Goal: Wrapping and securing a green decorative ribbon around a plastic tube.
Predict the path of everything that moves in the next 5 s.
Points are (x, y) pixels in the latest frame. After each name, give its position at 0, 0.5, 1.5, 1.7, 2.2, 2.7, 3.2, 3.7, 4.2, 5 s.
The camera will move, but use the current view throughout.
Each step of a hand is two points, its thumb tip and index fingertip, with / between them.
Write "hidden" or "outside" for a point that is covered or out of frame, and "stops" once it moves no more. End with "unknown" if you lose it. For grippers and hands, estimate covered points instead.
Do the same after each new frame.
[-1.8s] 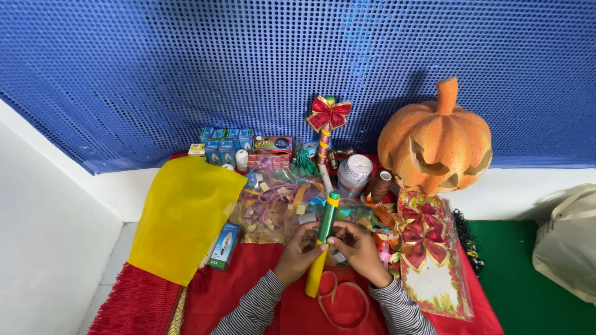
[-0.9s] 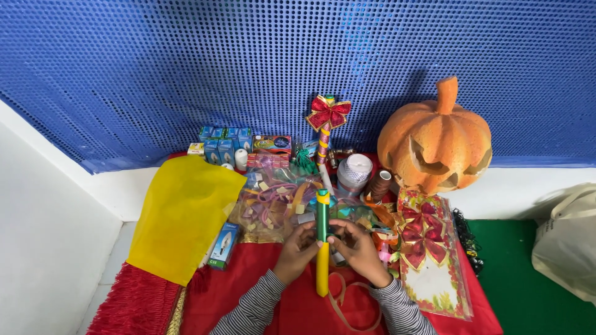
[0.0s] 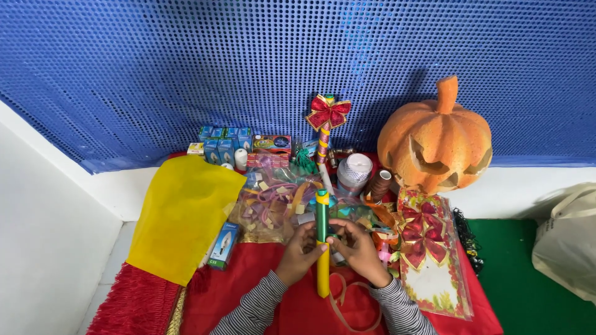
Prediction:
left hand: (325, 248)/(319, 224) (323, 246)/(312, 212) (324, 248)/(318, 216) (323, 249)/(318, 217) (323, 249)/(318, 218) (321, 250)/(317, 222) (322, 250)/(318, 222) (319, 246)/(318, 225) (318, 240)/(315, 231) (310, 236)/(312, 218)
right hand: (329, 243)/(328, 222) (328, 242)/(329, 233) (329, 240)/(329, 237) (330, 238)/(329, 236) (329, 240)/(329, 238) (327, 242)/(327, 241) stops

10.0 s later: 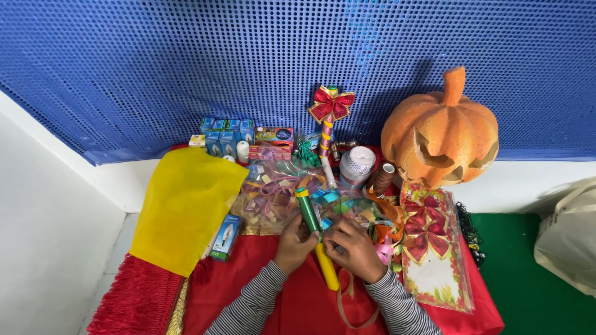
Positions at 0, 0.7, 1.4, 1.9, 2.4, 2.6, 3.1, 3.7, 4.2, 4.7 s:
right hand: (327, 243)/(327, 239) (329, 239)/(324, 229) (328, 242)/(329, 237) (327, 242)/(326, 240) (327, 243)/(327, 242) (328, 244)/(329, 244) (334, 238)/(332, 236) (326, 239)/(330, 238) (329, 239)/(332, 241) (340, 232)/(342, 234)

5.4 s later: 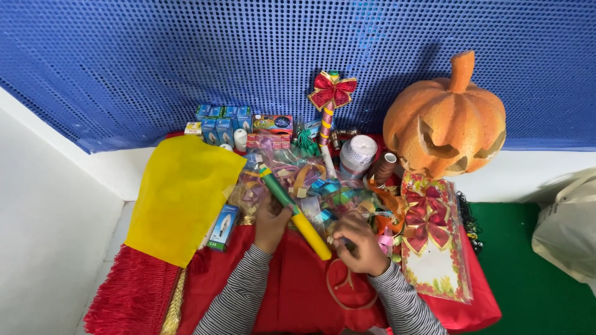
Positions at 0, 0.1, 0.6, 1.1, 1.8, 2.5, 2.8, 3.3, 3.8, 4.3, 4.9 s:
yellow tube wrapped in green ribbon: (295, 213) (292, 212) (306, 227) (317, 235) (319, 236) (321, 223) (322, 226) (332, 232) stops
small scrap of tape backing: (330, 239) (327, 242) (321, 257) (315, 272) stops
left hand: (292, 208)/(280, 188) (286, 205)/(275, 187) (308, 222)/(299, 200) (320, 229)/(311, 204) (312, 220)/(310, 204) (321, 226)/(327, 220) (320, 226)/(328, 226) (331, 235)/(334, 239) (330, 236)/(331, 240) (330, 235)/(335, 236) (329, 236)/(334, 236)
right hand: (335, 240)/(338, 244) (331, 242)/(335, 244) (328, 229)/(325, 224) (320, 236)/(326, 229) (321, 232)/(326, 231) (327, 226)/(333, 225) (330, 227)/(333, 226) (349, 213)/(344, 206) (349, 214)/(344, 205) (344, 218)/(343, 212) (339, 223)/(336, 216)

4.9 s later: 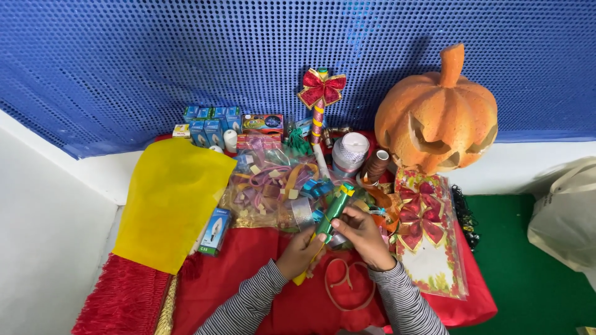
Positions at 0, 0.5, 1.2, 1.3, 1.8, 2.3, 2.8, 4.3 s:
yellow tube wrapped in green ribbon: (323, 234) (327, 236) (326, 235) (326, 235) (319, 230) (316, 226) (320, 227) (312, 226)
left hand: (323, 237)/(328, 237) (326, 240)/(329, 244) (325, 240)/(332, 239) (326, 240)/(332, 239) (320, 236)/(325, 234) (317, 234)/(310, 225) (319, 237)/(314, 225) (314, 227)/(314, 237)
right hand: (332, 225)/(329, 218) (347, 215)/(342, 207) (332, 230)/(328, 221) (332, 231)/(328, 222) (326, 242)/(318, 218) (317, 236)/(320, 225) stops

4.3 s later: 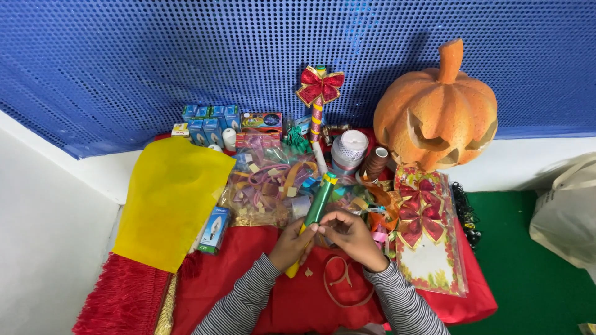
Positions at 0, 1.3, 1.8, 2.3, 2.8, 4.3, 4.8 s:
yellow tube wrapped in green ribbon: (311, 224) (312, 227) (315, 228) (318, 221) (319, 220) (309, 219) (302, 214)
left hand: (313, 225)/(313, 235) (312, 228)/(317, 233) (313, 227)/(323, 234) (315, 223)/(321, 232) (314, 224)/(321, 227) (306, 220)/(311, 236) (299, 216)/(304, 233)
right hand: (319, 231)/(319, 227) (322, 232)/(322, 229) (323, 233)/(320, 223) (320, 227)/(325, 220) (321, 224)/(326, 218) (383, 195)/(379, 193) (453, 231)/(448, 229)

